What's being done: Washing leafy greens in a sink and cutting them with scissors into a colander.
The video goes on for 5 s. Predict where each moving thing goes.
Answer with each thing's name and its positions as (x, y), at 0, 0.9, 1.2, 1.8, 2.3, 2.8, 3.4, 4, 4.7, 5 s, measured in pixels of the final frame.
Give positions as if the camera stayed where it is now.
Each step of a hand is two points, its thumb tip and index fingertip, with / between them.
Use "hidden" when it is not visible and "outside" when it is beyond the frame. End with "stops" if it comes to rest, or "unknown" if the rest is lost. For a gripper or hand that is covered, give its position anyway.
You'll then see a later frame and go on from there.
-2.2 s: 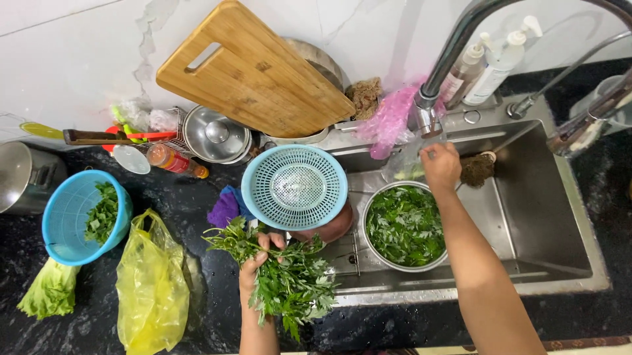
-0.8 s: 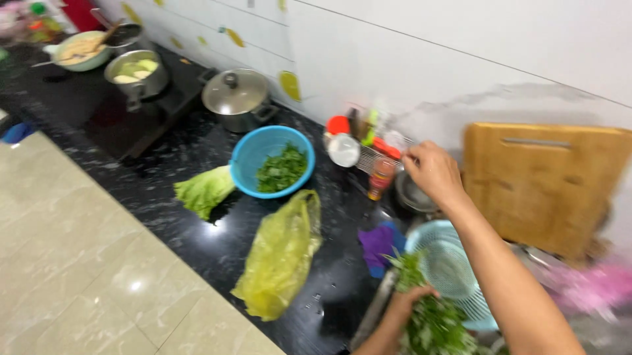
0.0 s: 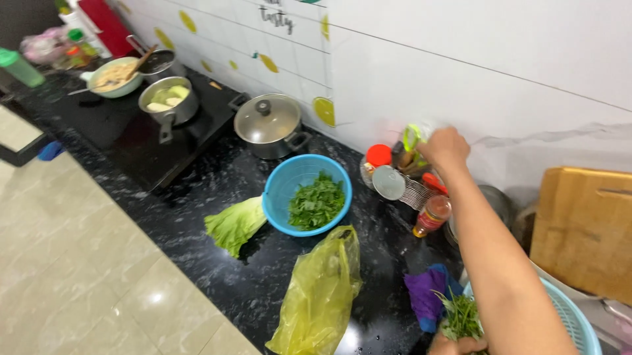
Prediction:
bunch of leafy greens: (462, 320) (468, 343) (468, 351) outside outside outside outside (462, 344) (463, 338) outside
green-handled scissors: (411, 146) (449, 119) (463, 121) (446, 140) (514, 275) (546, 347) outside outside outside outside
left hand: (482, 343)/(482, 311) (476, 340)/(480, 326) (480, 347)/(485, 333) (472, 350)/(463, 308) (469, 344)/(477, 332) (518, 349)/(517, 337) outside (487, 322)/(478, 306) (495, 331)/(488, 309) outside/(532, 348)
right hand: (419, 144)/(434, 145) (497, 89)/(487, 82) (526, 122)/(523, 111) (475, 145)/(469, 138) (586, 296)/(574, 264) outside/(564, 344) outside outside outside outside

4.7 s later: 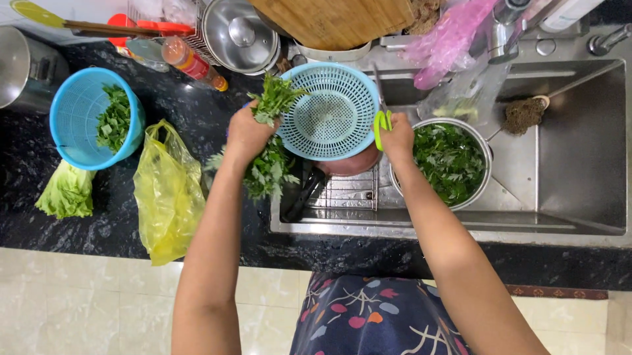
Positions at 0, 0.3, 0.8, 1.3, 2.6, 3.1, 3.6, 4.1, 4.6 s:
bunch of leafy greens: (265, 143) (300, 149) (286, 148) (275, 146) (309, 144) (310, 148) (307, 144) (321, 143) (296, 137)
green-handled scissors: (381, 113) (338, 109) (305, 133) (294, 129) (332, 127) (334, 133) (329, 125) (345, 126) (408, 125)
left hand: (281, 119)/(273, 106) (312, 124)/(310, 111) (299, 129)/(294, 115) (288, 131)/(283, 113) (326, 123)/(321, 109) (327, 128)/(321, 114) (320, 122)/(317, 111) (333, 114)/(333, 106) (277, 93)/(285, 101)
right hand: (375, 127)/(390, 121) (345, 129)/(356, 111) (342, 210)/(343, 209) (321, 194)/(317, 183) (430, 181)/(428, 180) (465, 84)/(465, 80) (464, 96)/(470, 72) (371, 110)/(359, 101) (421, 149)/(416, 114)

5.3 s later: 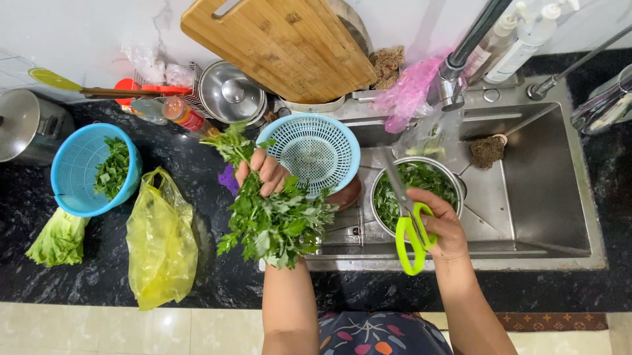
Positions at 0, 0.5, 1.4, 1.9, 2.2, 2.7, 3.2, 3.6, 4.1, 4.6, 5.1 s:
bunch of leafy greens: (270, 207) (263, 217) (274, 198) (299, 196) (301, 194) (290, 200) (305, 203) (311, 205) (293, 207) (287, 199) (285, 201)
green-handled scissors: (407, 212) (402, 205) (385, 200) (372, 213) (356, 215) (347, 200) (358, 156) (364, 157) (454, 179) (501, 206) (335, 197)
left hand: (242, 162)/(254, 168) (226, 190)/(243, 192) (272, 166)/(282, 164) (310, 171)/(304, 167) (311, 171)/(303, 166) (304, 171)/(303, 172) (318, 177)/(310, 173) (324, 181)/(312, 175) (305, 181)/(299, 182) (298, 173)/(286, 172) (299, 176)/(290, 171)
right hand: (421, 221)/(411, 190) (405, 228)/(403, 197) (392, 198)/(369, 185) (386, 212)/(366, 203) (366, 224)/(355, 205) (334, 207)/(335, 193) (337, 163)/(354, 143) (346, 162)/(361, 145) (441, 177)/(458, 161) (490, 209)/(501, 200) (326, 202)/(322, 202)

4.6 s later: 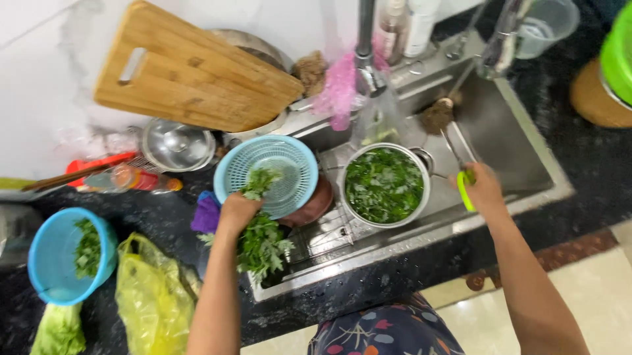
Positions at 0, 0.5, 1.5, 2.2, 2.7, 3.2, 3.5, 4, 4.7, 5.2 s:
bunch of leafy greens: (259, 229) (257, 232) (259, 238) (254, 233) (233, 234) (229, 229) (230, 231) (231, 235) (226, 224) (225, 224)
green-handled scissors: (460, 174) (301, 214) (290, 213) (292, 218) (291, 214) (292, 210) (290, 213) (294, 217) (289, 211) (288, 211)
left hand: (262, 202)/(251, 204) (262, 204)/(254, 202) (264, 213)/(254, 217) (256, 209)/(249, 213) (246, 202)/(244, 204) (253, 206)/(252, 205) (254, 207)/(252, 206) (252, 209)/(245, 182) (256, 202)/(255, 197) (259, 202)/(258, 198)
right hand: (450, 180)/(459, 167) (290, 222)/(292, 222) (275, 202)/(281, 219) (279, 212)/(291, 231) (274, 217)/(293, 229) (273, 205)/(289, 224) (273, 205)/(287, 223) (280, 211)/(288, 229) (272, 208)/(282, 223) (272, 204)/(281, 221)

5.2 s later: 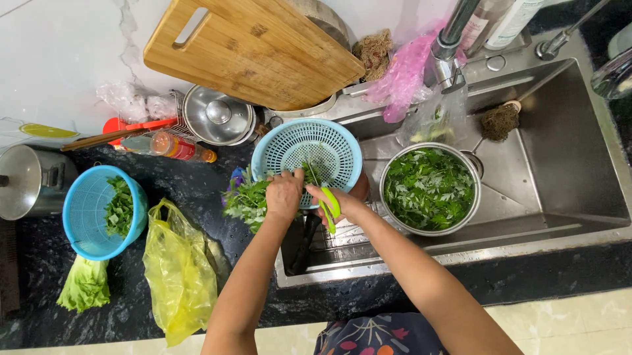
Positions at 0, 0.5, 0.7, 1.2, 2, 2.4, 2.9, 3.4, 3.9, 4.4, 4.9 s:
bunch of leafy greens: (257, 200) (255, 198) (254, 197) (256, 196) (258, 199) (262, 194) (260, 195) (258, 190) (255, 196) (274, 206) (260, 203)
green-handled scissors: (324, 198) (322, 196) (325, 198) (327, 199) (322, 201) (323, 198) (321, 198) (319, 200) (325, 210) (326, 209) (312, 217)
left hand: (293, 182)/(293, 179) (294, 182)/(294, 179) (293, 183)/(293, 180) (294, 183)/(294, 181) (292, 180)/(290, 177) (296, 177)/(295, 176) (297, 181)/(297, 179) (297, 182)/(297, 181) (282, 174)/(282, 171) (303, 201)/(281, 165) (278, 195)/(269, 182)
right hand: (309, 188)/(315, 206) (308, 187)/(314, 203) (308, 191)/(317, 206) (309, 193)/(319, 208) (304, 194)/(312, 209) (308, 197)/(312, 206) (310, 202)/(312, 206) (309, 201)/(310, 207) (308, 207)/(313, 217) (310, 203)/(311, 216) (296, 221)/(303, 223)

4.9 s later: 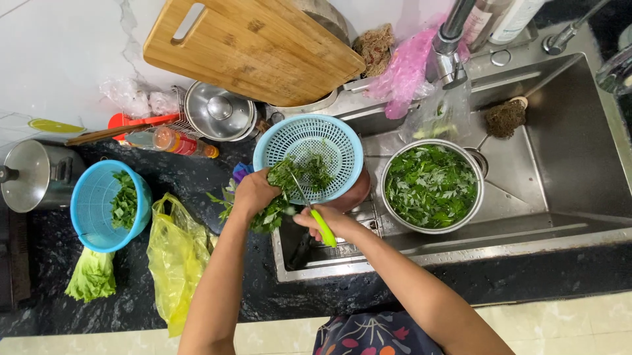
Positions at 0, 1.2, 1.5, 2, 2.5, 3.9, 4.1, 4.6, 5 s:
bunch of leafy greens: (262, 197) (270, 203) (265, 199) (262, 199) (255, 189) (283, 197) (280, 199) (271, 192) (265, 182)
green-handled scissors: (313, 212) (324, 199) (324, 200) (322, 202) (320, 198) (328, 199) stops
left hand: (280, 190)/(270, 177) (294, 190)/(286, 178) (295, 190)/(290, 175) (294, 192)/(292, 177) (287, 183)/(288, 177) (305, 192)/(292, 168) (306, 192)/(295, 176) (305, 188)/(299, 174) (297, 177)/(297, 170)
right hand: (297, 216)/(304, 218) (308, 205)/(315, 204) (307, 199)/(317, 211) (306, 203)/(312, 208) (306, 198)/(313, 205) (310, 202)/(323, 211) (305, 201)/(320, 207) (312, 200)/(319, 201) (316, 200)/(317, 204)

